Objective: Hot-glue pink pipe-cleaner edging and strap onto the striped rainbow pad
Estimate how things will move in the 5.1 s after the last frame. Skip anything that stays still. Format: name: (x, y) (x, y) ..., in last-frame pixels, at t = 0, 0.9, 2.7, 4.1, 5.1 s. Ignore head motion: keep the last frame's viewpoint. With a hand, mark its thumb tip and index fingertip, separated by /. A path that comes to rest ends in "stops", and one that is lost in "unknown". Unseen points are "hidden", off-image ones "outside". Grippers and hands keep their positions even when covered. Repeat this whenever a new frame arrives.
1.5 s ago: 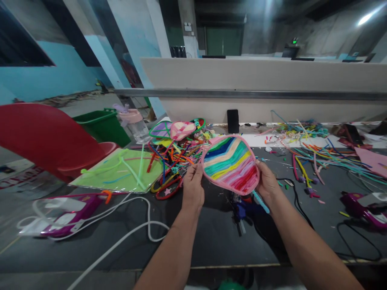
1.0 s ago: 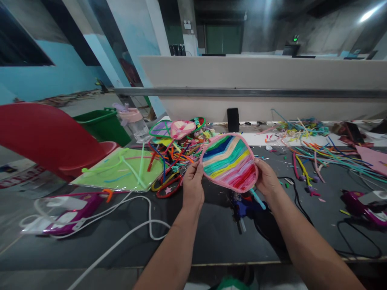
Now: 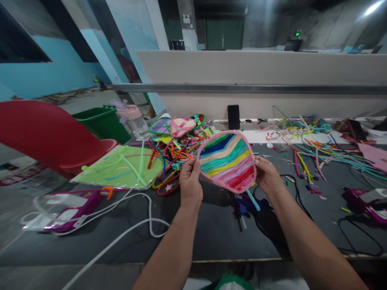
rainbow striped pipe-cleaner fan: (227, 161) (226, 163) (231, 158) hidden (226, 178)
left hand: (200, 162)/(198, 160) (198, 162)/(198, 161) (219, 181)/(226, 165) unknown
right hand: (254, 162)/(251, 160) (251, 162)/(250, 162) (253, 158)/(253, 160) (258, 157)/(257, 151) (246, 163)/(244, 158)

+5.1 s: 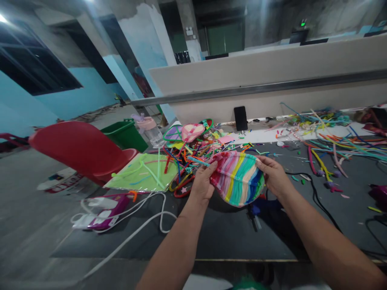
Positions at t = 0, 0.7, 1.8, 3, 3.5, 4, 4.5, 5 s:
rainbow striped pipe-cleaner fan: (237, 178) (233, 178) (214, 203) (205, 274) outside outside outside outside
left hand: (218, 162)/(216, 157) (211, 160)/(211, 158) (214, 232)/(224, 220) outside/(170, 234) outside outside/(233, 283) outside/(237, 284) outside/(228, 287)
right hand: (255, 163)/(253, 158) (264, 157)/(261, 158) (273, 153)/(269, 157) (244, 254)/(234, 258) outside outside outside/(253, 277) (269, 207)/(256, 193)

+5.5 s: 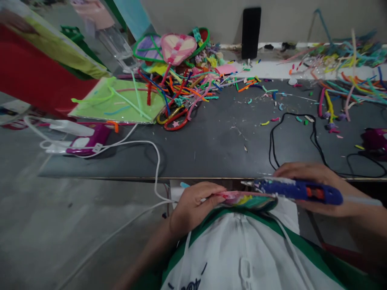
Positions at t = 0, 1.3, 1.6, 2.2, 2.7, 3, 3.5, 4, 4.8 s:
rainbow striped pipe-cleaner fan: (245, 201) (240, 202) (240, 202) (237, 203) (237, 201) (237, 201) (236, 200) stops
blue hot glue gun: (293, 190) (287, 200) (283, 199) (274, 197) (278, 197) (281, 196) (276, 195) (278, 200) (278, 203)
right hand: (292, 199)/(280, 184) (282, 216)/(282, 202) (278, 216)/(278, 200) (271, 217)/(275, 205) (276, 216)/(279, 204) (277, 212)/(276, 199) (273, 214)/(270, 199) (274, 218)/(271, 204) (276, 221)/(271, 204)

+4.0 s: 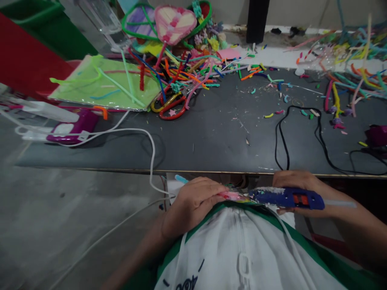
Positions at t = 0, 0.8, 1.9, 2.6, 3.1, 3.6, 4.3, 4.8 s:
rainbow striped pipe-cleaner fan: (238, 198) (237, 199) (236, 198) (236, 199) (237, 199) (236, 198) (237, 196) (237, 179)
blue hot glue gun: (287, 198) (288, 201) (288, 201) (283, 201) (287, 201) (282, 201) (305, 174) (265, 116)
left hand: (223, 197)/(233, 193) (221, 199)/(228, 195) (224, 198)/(230, 195) (224, 199)/(230, 196) (222, 198)/(228, 196) (223, 199)/(228, 197) (216, 194)/(220, 192) (201, 182)/(209, 178)
right hand: (277, 215)/(275, 200) (280, 218)/(274, 201) (281, 218)/(274, 200) (276, 217)/(271, 201) (281, 217)/(273, 199) (277, 218)/(271, 200) (288, 184)/(288, 171) (270, 122)/(267, 110)

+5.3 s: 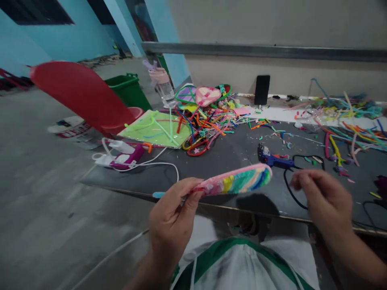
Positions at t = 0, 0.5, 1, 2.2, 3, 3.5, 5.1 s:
rainbow striped pipe-cleaner fan: (233, 180) (238, 173) (241, 173) (235, 180) (236, 180) (236, 179) (148, 200)
red and yellow scissors: (197, 145) (197, 145) (197, 145) (197, 145) (197, 145) (197, 145) (223, 136)
left hand: (196, 193)/(201, 184) (241, 205)/(245, 196) (244, 208)/(256, 196) (228, 199)/(227, 186) (230, 199)/(230, 186) (215, 197)/(199, 178) (169, 215)/(156, 199)
right hand: (299, 177)/(292, 176) (250, 200)/(248, 184) (258, 194)/(258, 187) (263, 193)/(265, 184) (262, 195)/(266, 189) (259, 197)/(264, 186) (221, 131)/(218, 133)

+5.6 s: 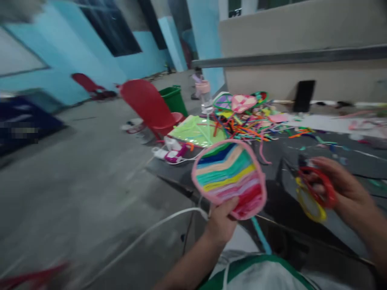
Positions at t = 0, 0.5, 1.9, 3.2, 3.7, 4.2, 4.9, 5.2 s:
rainbow striped pipe-cleaner fan: (230, 177) (239, 173) (231, 174) (223, 178) (222, 177) (227, 179) (243, 181) (244, 181)
red and yellow scissors: (280, 166) (308, 199) hidden (276, 208) (274, 203) (288, 197) (296, 183) (296, 183)
left hand: (238, 197)/(233, 180) (248, 191)/(246, 178) (239, 193)/(233, 176) (239, 194)/(224, 179) (236, 193)/(224, 179) (236, 195)/(233, 186) (246, 199)/(242, 184) (249, 199)/(243, 184)

